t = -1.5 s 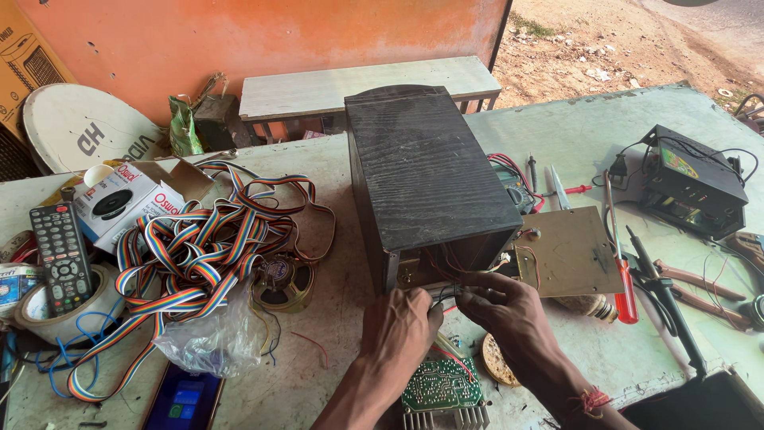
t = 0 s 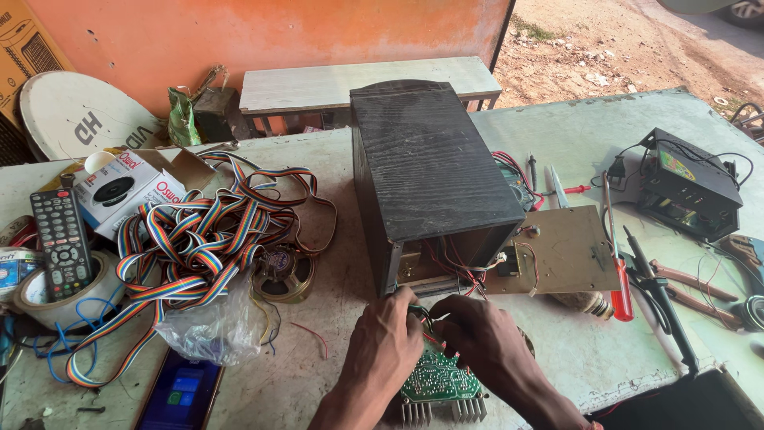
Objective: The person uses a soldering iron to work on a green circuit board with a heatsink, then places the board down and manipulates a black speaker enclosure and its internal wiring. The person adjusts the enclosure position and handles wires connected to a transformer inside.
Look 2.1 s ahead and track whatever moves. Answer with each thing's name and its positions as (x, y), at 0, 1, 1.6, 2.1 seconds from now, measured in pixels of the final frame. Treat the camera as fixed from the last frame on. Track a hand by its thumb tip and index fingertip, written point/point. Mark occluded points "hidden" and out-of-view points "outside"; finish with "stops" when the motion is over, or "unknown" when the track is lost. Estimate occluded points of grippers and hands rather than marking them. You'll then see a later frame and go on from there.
thin red and green speaker wires with connector: (429, 318) (448, 312) (453, 303) (458, 296)
left hand: (412, 320)/(412, 302) (436, 332)/(439, 311) (449, 315)/(446, 299) (456, 301)/(453, 304)
right hand: (441, 322)/(437, 318) (449, 314)/(449, 327) (458, 297)/(456, 314) (466, 293)/(457, 305)

